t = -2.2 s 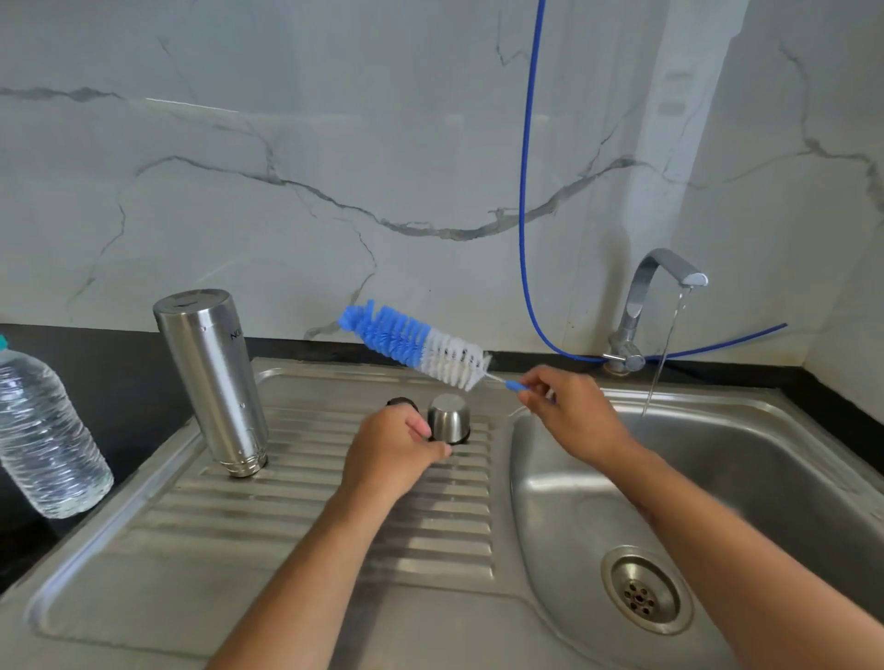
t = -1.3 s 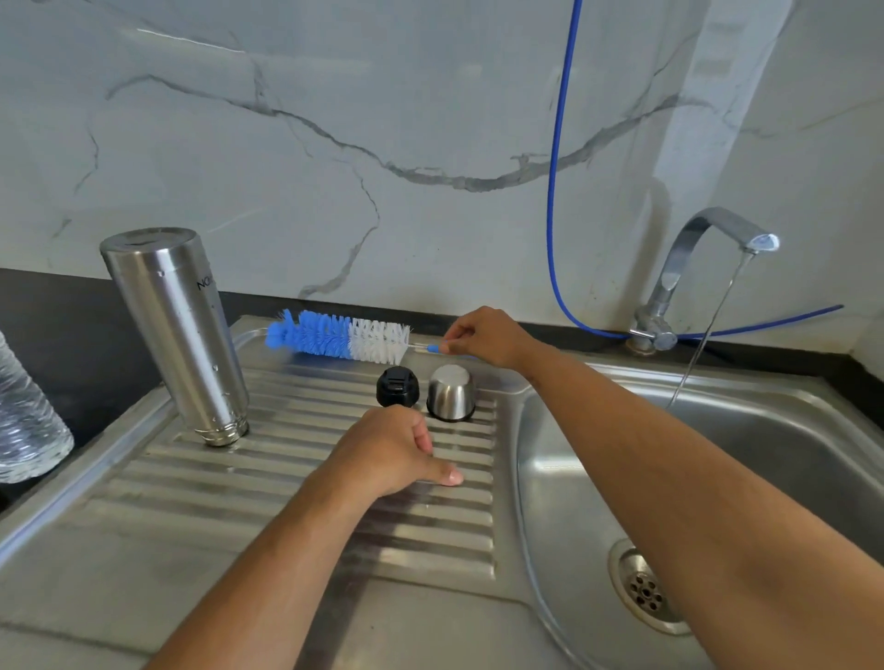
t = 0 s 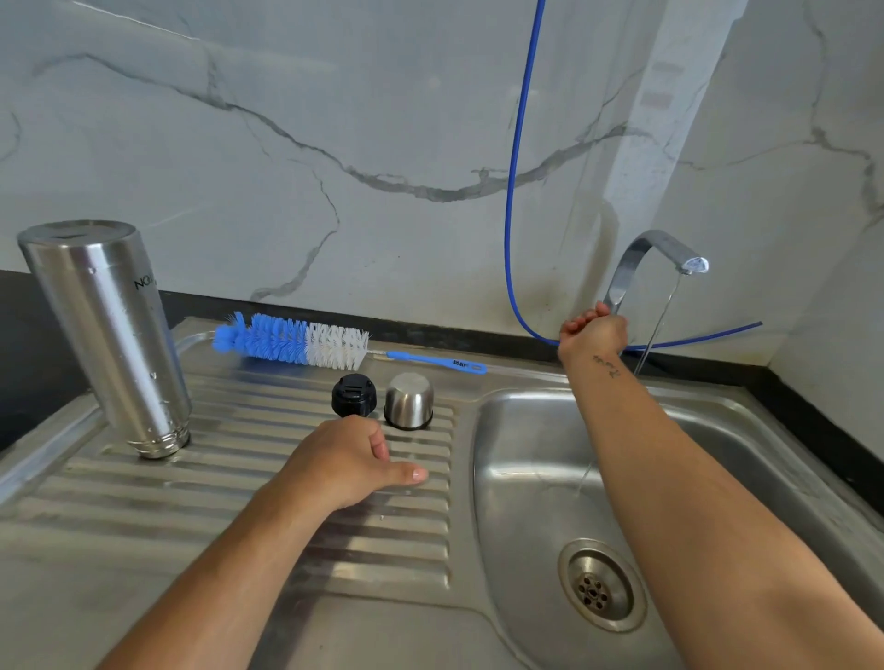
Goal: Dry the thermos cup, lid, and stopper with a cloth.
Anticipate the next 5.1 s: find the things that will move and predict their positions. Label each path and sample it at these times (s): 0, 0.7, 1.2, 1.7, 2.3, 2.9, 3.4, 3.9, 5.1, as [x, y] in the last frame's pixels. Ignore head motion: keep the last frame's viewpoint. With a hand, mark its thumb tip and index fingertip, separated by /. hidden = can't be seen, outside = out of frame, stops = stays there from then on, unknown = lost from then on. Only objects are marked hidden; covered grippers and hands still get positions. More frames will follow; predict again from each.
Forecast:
steel thermos body: [115, 341] [115, 341] [115, 341] [108, 351] [347, 383] [459, 489] [448, 533] [462, 508] [446, 439]
left hand: [428, 471]/[385, 464] [407, 429]/[372, 442] [88, 306]/outside [143, 291]/[66, 269] [326, 472]/[220, 351] [483, 661]/[423, 523] outside/[424, 548] outside/[451, 571] [485, 565]/[436, 481]
right hand: [609, 316]/[595, 302] [502, 380]/[494, 386] [282, 429]/[250, 457] [262, 437]/[229, 468] [447, 362]/[362, 386] [431, 510]/[514, 403] [412, 576]/[486, 443] outside outside

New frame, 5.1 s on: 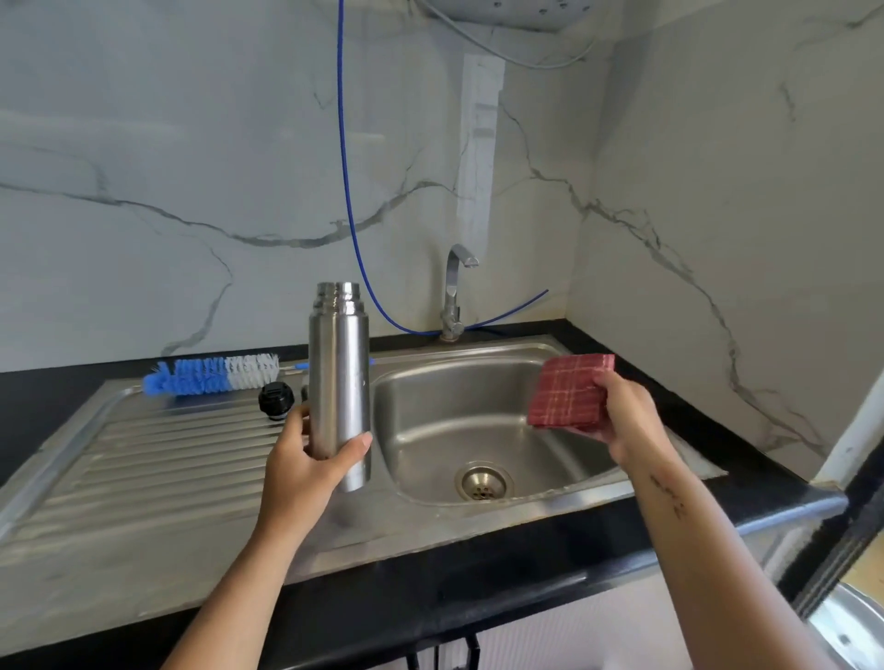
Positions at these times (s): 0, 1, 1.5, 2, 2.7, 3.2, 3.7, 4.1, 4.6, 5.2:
steel thermos body: [338, 387] [324, 389] [345, 396] [327, 376] [316, 396] [342, 423] [289, 405] [294, 402] [314, 417] [267, 404]
red checked cloth: [570, 392] [304, 373] [332, 311] [296, 388] [295, 353] [290, 345] [278, 391] [286, 410] [260, 317] [283, 409]
left hand: [369, 438]/[335, 407] [305, 395]/[336, 381] [315, 397]/[337, 380] [322, 390]/[338, 375] [291, 396]/[327, 389] [316, 403]/[339, 388] [293, 392]/[313, 386] [266, 391]/[323, 399] [291, 385]/[323, 382] [236, 392]/[279, 398]
right hand: [594, 378]/[584, 382] [303, 410]/[343, 348] [347, 304]/[365, 291] [284, 428]/[304, 361] [314, 382]/[358, 332] [277, 376]/[294, 322] [293, 417]/[325, 364] [300, 444]/[340, 380] [287, 325]/[301, 293] [299, 436]/[312, 392]

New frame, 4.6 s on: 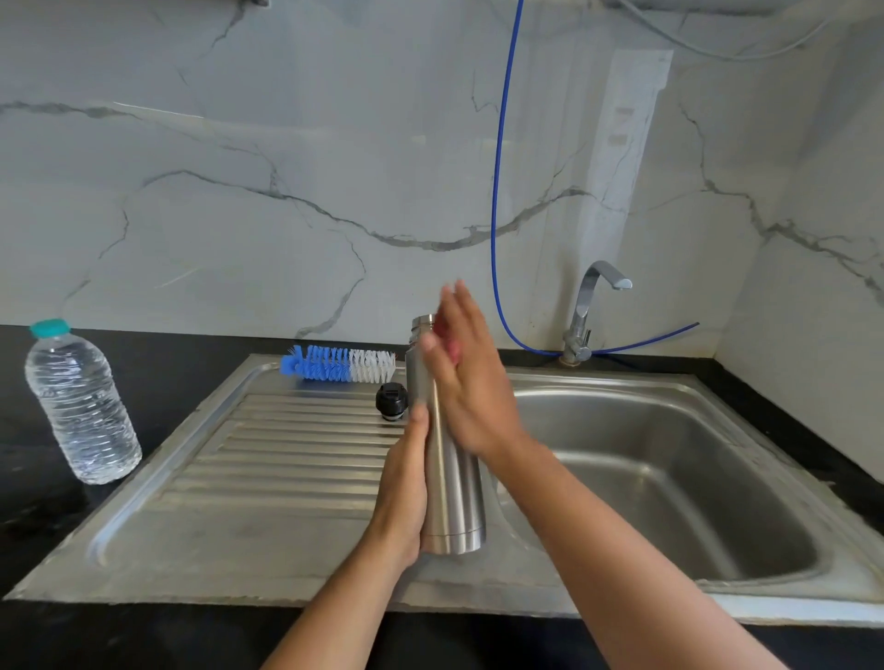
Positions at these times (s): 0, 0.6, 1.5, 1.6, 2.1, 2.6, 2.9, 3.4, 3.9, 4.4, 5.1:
steel thermos body: [443, 437] [396, 412] [433, 433] [429, 436] [416, 415] [393, 413] [360, 390] [264, 434] [248, 450] stops
red checked cloth: [449, 340] [454, 448] [469, 373] [469, 393] [440, 447] [457, 483] [436, 457] [446, 454] [471, 445] [473, 445] [481, 431]
left hand: [429, 400]/[454, 398] [372, 396]/[406, 406] [424, 405]/[444, 401] [424, 410]/[437, 404] [424, 410]/[442, 411] [394, 408]/[396, 405] [391, 391]/[355, 387] [300, 439]/[240, 424] [289, 456]/[222, 441] [302, 458]/[231, 449] [404, 399]/[383, 391]
right hand: [433, 336]/[446, 302] [431, 457]/[444, 409] [447, 356]/[423, 368] [446, 381]/[424, 386] [421, 462]/[450, 391] [444, 427]/[441, 487] [441, 395]/[435, 450] [479, 409]/[436, 430] [498, 409]/[462, 421] [500, 409]/[465, 420] [504, 397]/[477, 402]

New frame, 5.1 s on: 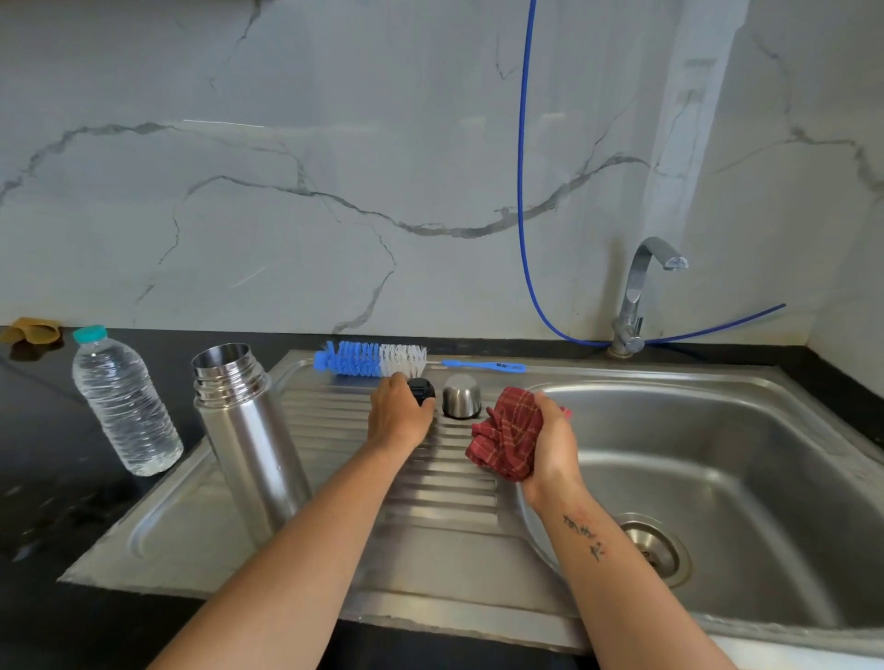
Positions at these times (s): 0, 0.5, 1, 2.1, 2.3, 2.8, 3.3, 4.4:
black stopper: [420, 394] [471, 405] [466, 381] [467, 395] [444, 401] [463, 391] [482, 413] [453, 387]
red checked cloth: [508, 432] [517, 395] [481, 423] [489, 419] [481, 412] [484, 432] [510, 406] [482, 417]
left hand: [430, 397]/[410, 388] [479, 397]/[479, 390] [482, 400]/[466, 366] [489, 407]/[482, 369] [487, 405]/[479, 387] [482, 405]/[461, 367] [504, 430]/[487, 393] [460, 393]/[454, 383]
right hand: [533, 396]/[505, 401] [494, 388]/[492, 363] [497, 368]/[465, 383] [498, 373]/[480, 359] [463, 397]/[454, 370] [499, 376]/[462, 384] [503, 368]/[472, 371] [497, 377]/[470, 366]

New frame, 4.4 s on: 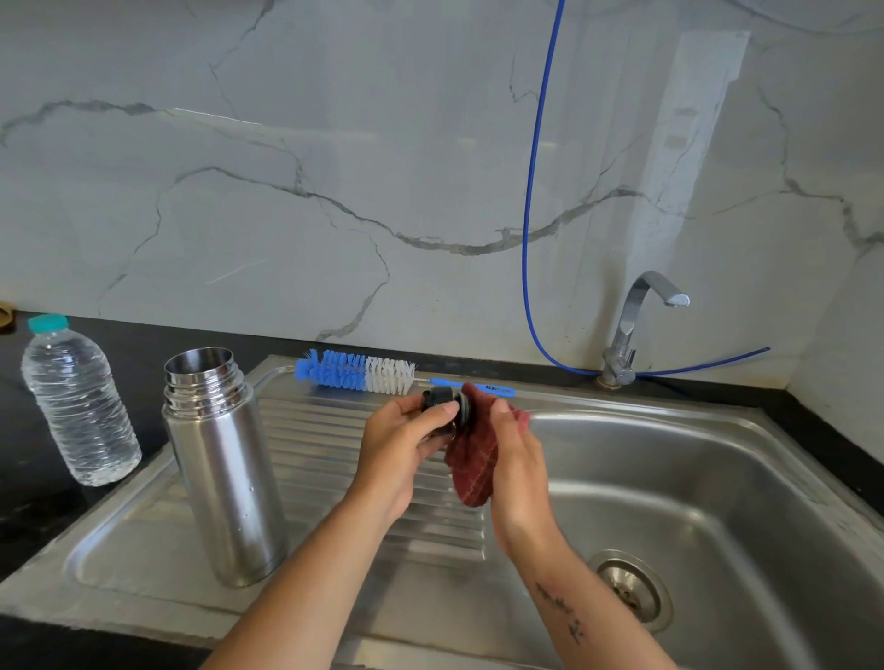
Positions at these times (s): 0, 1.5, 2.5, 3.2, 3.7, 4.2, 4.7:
black stopper: [446, 410] [375, 435] [367, 447] stops
steel cup lid: [456, 415] [456, 415] [468, 418] [481, 401] [494, 419] [489, 411] [484, 403]
red checked cloth: [477, 445] [512, 440] [533, 432] [502, 402] [506, 454] [481, 438] [495, 443]
left hand: [453, 417]/[446, 405] [398, 456]/[381, 445] [460, 425]/[459, 417] [469, 383]/[482, 396] [473, 381]/[482, 398] [446, 387]/[482, 414] [454, 385]/[469, 400]
right hand: [495, 403]/[467, 390] [549, 403]/[520, 408] [569, 402]/[535, 407] [487, 409]/[500, 365] [520, 393]/[486, 384] [463, 420]/[453, 386] [509, 395]/[478, 384]

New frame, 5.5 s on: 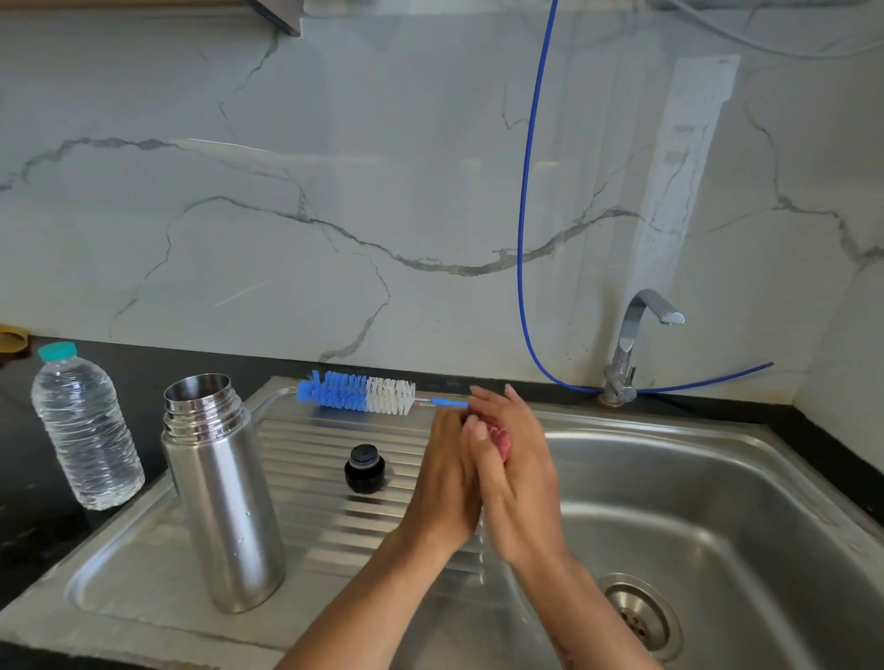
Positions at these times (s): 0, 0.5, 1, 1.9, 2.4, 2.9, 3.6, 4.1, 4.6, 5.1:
steel cup lid: [474, 420] [472, 415] [474, 434] [464, 437] [454, 460] [470, 448] [474, 457] stops
red checked cloth: [497, 442] [484, 468] [515, 440] [493, 460] [483, 481] [509, 472] [508, 475] [508, 455] [506, 445] [509, 445]
left hand: [477, 415]/[496, 433] [467, 404]/[463, 403] [500, 437]/[468, 442] [457, 409]/[458, 435] [432, 403]/[441, 453] [462, 406]/[472, 467] [467, 405]/[480, 452] [467, 407]/[467, 469] [473, 406]/[483, 468] [470, 409]/[490, 471]
right hand: [489, 420]/[472, 398] [504, 410]/[479, 404] [499, 420]/[493, 397] [500, 415]/[477, 415] [471, 428]/[462, 474] [491, 420]/[501, 462] [495, 426]/[507, 466] [487, 429]/[504, 476] [495, 427]/[509, 465] [494, 431]/[514, 470]

